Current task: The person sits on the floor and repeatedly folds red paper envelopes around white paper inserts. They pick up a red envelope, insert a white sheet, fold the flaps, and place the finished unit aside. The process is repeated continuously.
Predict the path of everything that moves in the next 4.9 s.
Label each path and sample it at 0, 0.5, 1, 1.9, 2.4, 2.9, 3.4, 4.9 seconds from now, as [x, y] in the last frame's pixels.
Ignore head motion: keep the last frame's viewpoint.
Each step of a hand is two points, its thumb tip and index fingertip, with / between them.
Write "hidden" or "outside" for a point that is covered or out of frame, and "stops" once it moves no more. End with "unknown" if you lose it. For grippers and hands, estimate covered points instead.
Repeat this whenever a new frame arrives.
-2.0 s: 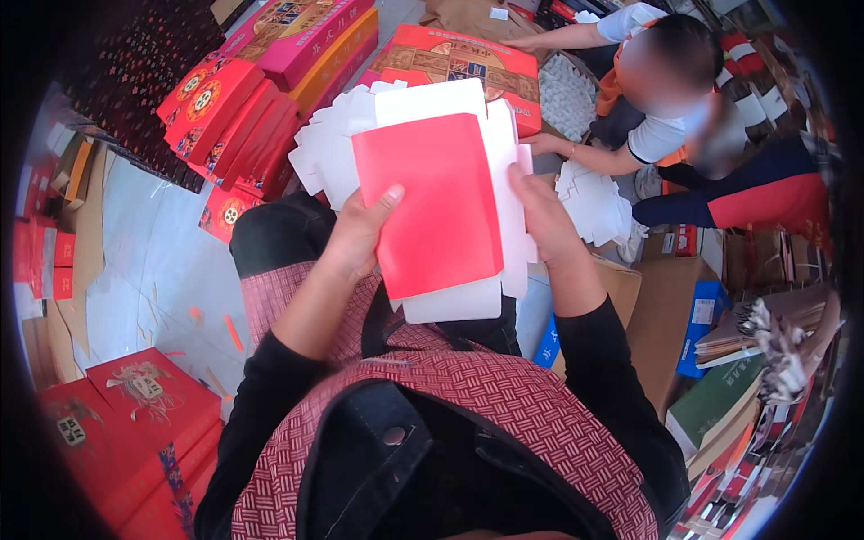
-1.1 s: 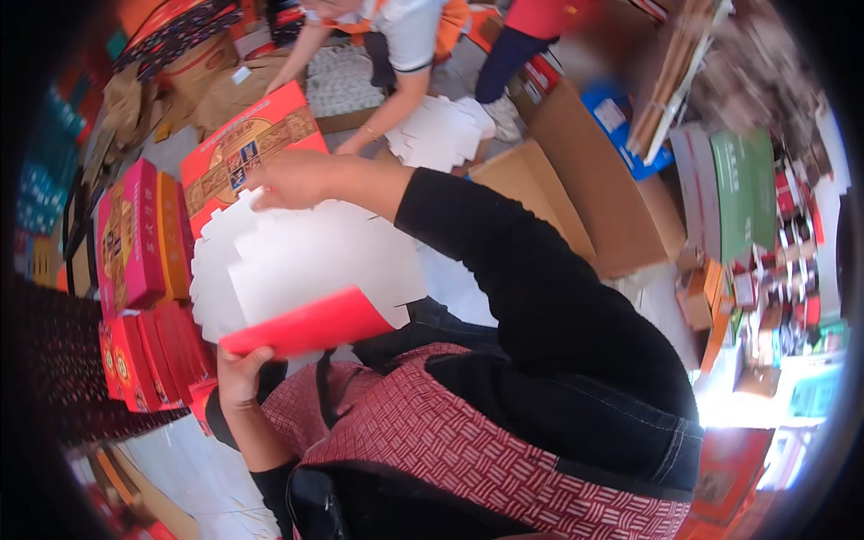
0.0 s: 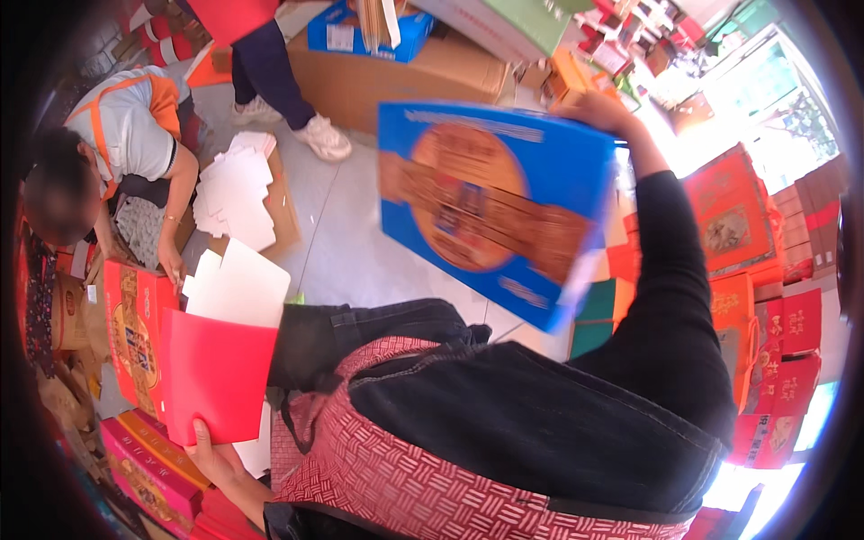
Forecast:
red and white paper box blank: [220, 354] [215, 377] [221, 392] [233, 421] [242, 449] [240, 449] [258, 442] [252, 428]
blue printed cardboard box lid: [489, 209] [591, 171] [555, 192] hidden hidden hidden hidden hidden
left hand: [196, 420]/[181, 400] [200, 443]/[186, 424] [208, 457]/[191, 439] [244, 438]/[231, 426] [234, 470]/[233, 457] [244, 469]/[214, 462] [248, 460]/[245, 459] [247, 442]/[244, 427]
right hand: [556, 115]/[578, 128] [668, 110]/[683, 122] [564, 200]/[578, 204] [214, 404]/[219, 397] [231, 437]/[227, 418] [220, 439]/[215, 429] [239, 425]/[229, 412] [226, 437]/[224, 436]

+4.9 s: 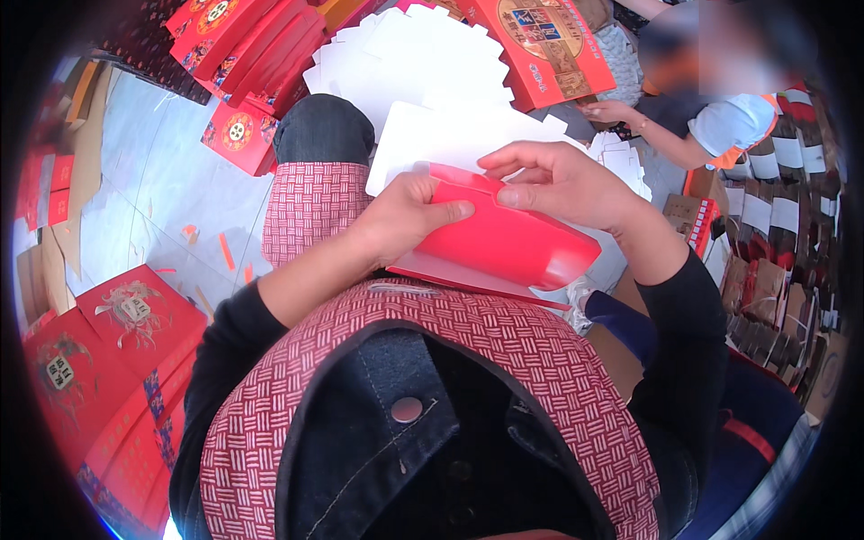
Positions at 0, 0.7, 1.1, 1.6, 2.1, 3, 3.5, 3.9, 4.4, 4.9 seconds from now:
red and white paper box blank: [497, 232] [486, 233] [479, 233] [478, 230] [478, 233] [512, 164] [513, 119] [498, 128] [497, 128] [490, 127]
left hand: [474, 207]/[482, 201] [471, 203]/[481, 200] [466, 194]/[477, 198] [456, 179]/[473, 189] [460, 184]/[473, 190] [533, 96]/[527, 69] [491, 191]/[495, 179] [502, 175]/[503, 159] [501, 181]/[503, 167] [494, 180]/[499, 166]
right hand: [505, 199]/[485, 172] [498, 180]/[474, 150] [496, 184]/[473, 151] [518, 210]/[485, 170] [521, 224]/[486, 185] [550, 215]/[555, 164] [539, 195]/[547, 165] [560, 184]/[536, 159] [543, 178]/[529, 158] [528, 179]/[505, 168]

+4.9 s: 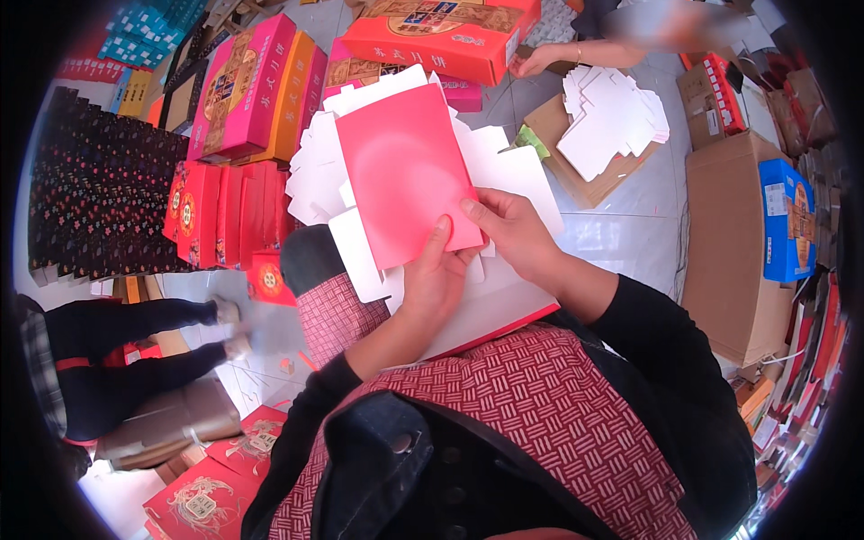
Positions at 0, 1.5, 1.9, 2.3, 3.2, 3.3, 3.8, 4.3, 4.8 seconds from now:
red and white paper box blank: [408, 175] [402, 185] [396, 188] [427, 172] [420, 202] [419, 202] [426, 213] [434, 232] [436, 231]
left hand: [442, 218]/[446, 198] [455, 227]/[464, 222] [448, 228]/[460, 225] [469, 256]/[485, 251] [350, 139]/[358, 120] [343, 142]/[358, 125] [359, 152]/[369, 137] [368, 173]/[369, 157] [373, 181]/[341, 154]
right hand: [469, 196]/[453, 196] [481, 221]/[471, 205] [474, 233]/[464, 212] [456, 189]/[458, 164] [446, 108]/[432, 98] [444, 106]/[427, 104] [450, 86]/[440, 101] [390, 134]/[392, 134] [408, 147]/[382, 141]

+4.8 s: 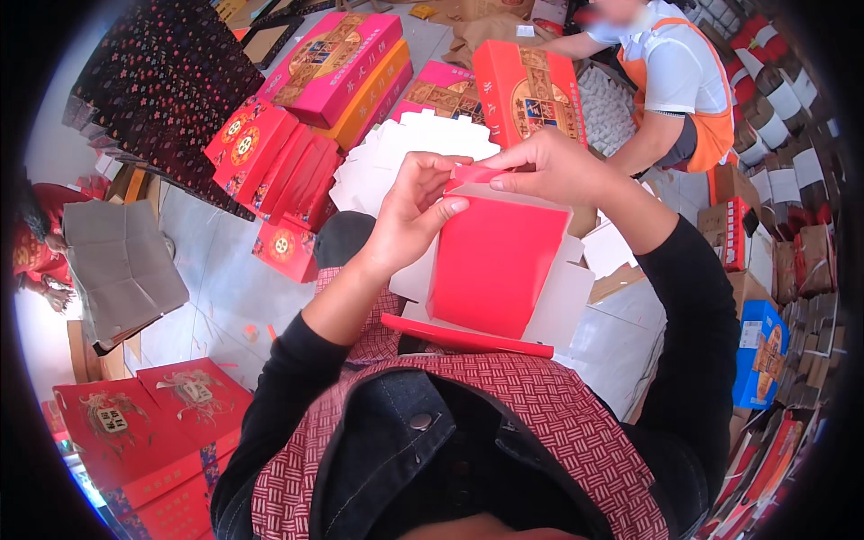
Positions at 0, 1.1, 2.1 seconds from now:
left hand: [465, 200]/[449, 167] [455, 189]/[455, 176] [477, 202]/[444, 148]
right hand: [500, 188]/[481, 173] [551, 177]/[541, 170] [500, 185]/[502, 177]

